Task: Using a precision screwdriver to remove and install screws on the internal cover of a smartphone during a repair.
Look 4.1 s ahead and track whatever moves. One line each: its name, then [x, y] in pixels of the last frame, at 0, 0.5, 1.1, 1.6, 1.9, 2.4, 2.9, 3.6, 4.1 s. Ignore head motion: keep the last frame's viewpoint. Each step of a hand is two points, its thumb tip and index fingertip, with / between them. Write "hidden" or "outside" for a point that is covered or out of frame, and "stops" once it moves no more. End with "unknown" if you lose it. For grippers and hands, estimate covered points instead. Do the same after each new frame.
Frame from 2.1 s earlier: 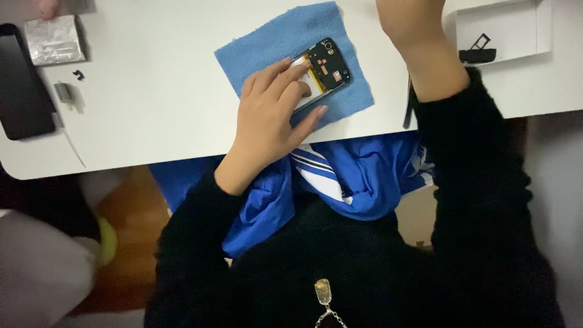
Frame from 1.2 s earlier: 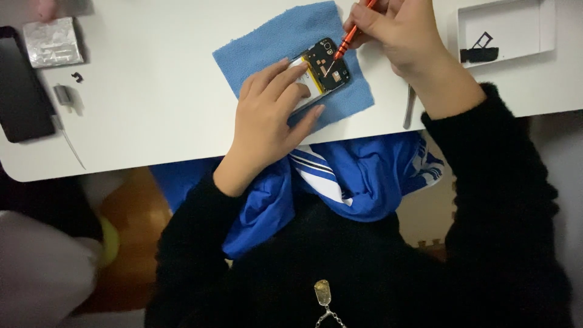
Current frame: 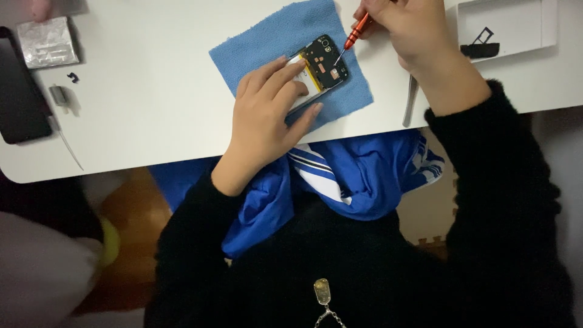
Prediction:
left hand: [319, 104]/[301, 95] [319, 103]/[301, 95] [339, 112]/[330, 63] [339, 111]/[329, 59] [335, 109]/[324, 59] [335, 110]/[324, 60] [335, 111]/[324, 60] [338, 115]/[333, 64] [341, 115]/[333, 65]
right hand: outside/[364, 4] outside/[364, 5] outside/[363, 4] outside outside/[364, 1] [357, 10]/[365, 10] [353, 23]/[359, 22] [354, 22]/[361, 22] [363, 16]/[371, 16]

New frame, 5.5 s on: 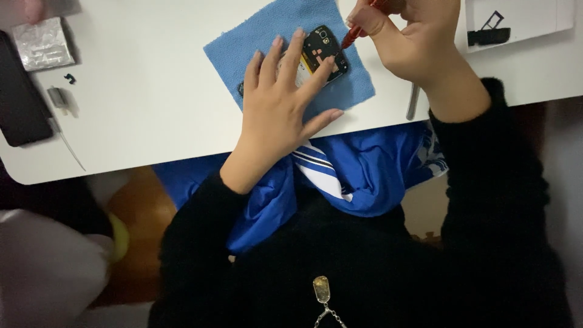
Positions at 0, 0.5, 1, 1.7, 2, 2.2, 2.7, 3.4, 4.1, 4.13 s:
red precision screwdriver: [362, 23] [361, 22] [361, 23] [353, 23] [347, 28] [348, 23] [349, 23] [343, 25] [349, 26] [349, 26]
left hand: [342, 111]/[330, 58] [344, 115]/[329, 59] [343, 116]/[330, 59] [339, 108]/[324, 60] [339, 108]/[326, 61] [338, 108]/[327, 61] [337, 108]/[322, 50] [336, 108]/[313, 45] stops
right hand: [353, 9]/[361, 8] [353, 11]/[362, 11] [350, 13]/[359, 14] [334, 16]/[347, 16] [345, 29]/[330, 3] [329, 33]/[325, 6] [323, 42]/[324, 3] [326, 40]/[317, 6] [314, 49]/[320, 5] [313, 52]/[321, 5]

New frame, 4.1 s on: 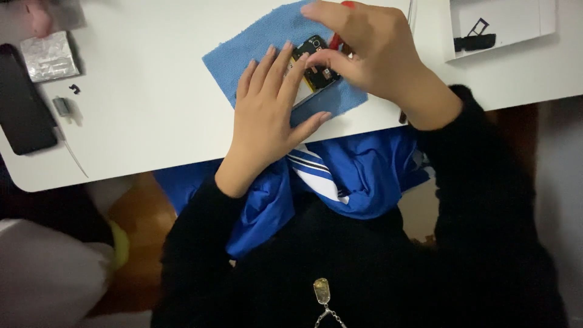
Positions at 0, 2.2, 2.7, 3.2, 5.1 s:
red precision screwdriver: [339, 35] hidden [337, 18] [333, 22] hidden

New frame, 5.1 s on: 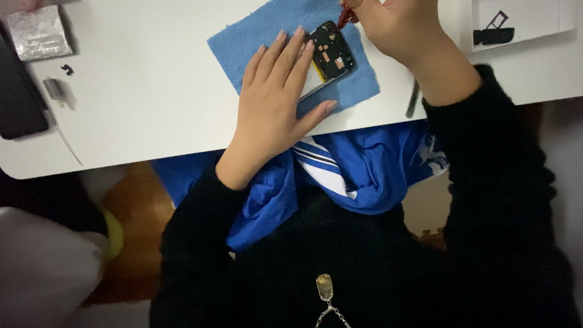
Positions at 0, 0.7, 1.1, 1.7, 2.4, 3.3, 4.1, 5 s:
red precision screwdriver: hidden hidden [346, 14] hidden hidden outside outside outside
left hand: [335, 103]/[312, 43] [335, 103]/[312, 44] [334, 102]/[312, 43] [333, 103]/[311, 41] [330, 109]/[312, 46] [334, 98]/[316, 33] [330, 91]/[315, 29] [326, 97]/[313, 44]

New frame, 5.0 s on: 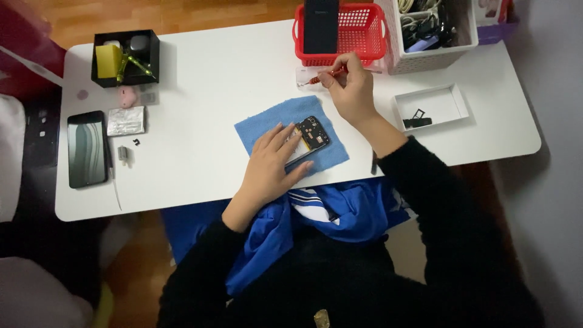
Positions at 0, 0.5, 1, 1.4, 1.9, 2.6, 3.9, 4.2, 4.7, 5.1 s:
red precision screwdriver: [324, 76] [324, 76] [327, 75] [321, 107] [315, 114] [315, 115] [317, 115] [316, 116] [316, 117] [334, 90]
left hand: [310, 165]/[300, 134] [310, 165]/[300, 135] [310, 164]/[300, 134] [298, 151]/[289, 132] [297, 151]/[293, 146] [300, 154]/[292, 145] [298, 152]/[293, 153] [298, 152]/[292, 153] [303, 158]/[294, 147] [305, 158]/[298, 146]
right hand: [319, 74]/[334, 70] [320, 74]/[333, 69] [324, 72]/[340, 67] [318, 102]/[330, 89] [310, 112]/[318, 100] [311, 112]/[319, 99] [313, 115]/[321, 102] [311, 114]/[320, 102] [312, 115]/[320, 102] [327, 87]/[334, 74]

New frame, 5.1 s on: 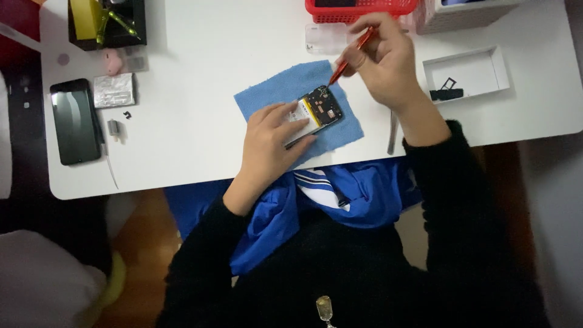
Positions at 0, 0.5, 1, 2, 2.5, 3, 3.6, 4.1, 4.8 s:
red precision screwdriver: [350, 56] [361, 49] [372, 41] [356, 56] [352, 59] stops
left hand: [313, 136]/[305, 122] [312, 134]/[301, 102] [311, 135]/[302, 106] [311, 136]/[301, 110] stops
right hand: [342, 51]/[352, 34] [353, 41]/[363, 25] [373, 33]/[383, 13] [346, 49]/[358, 34] [343, 54]/[354, 39] stops

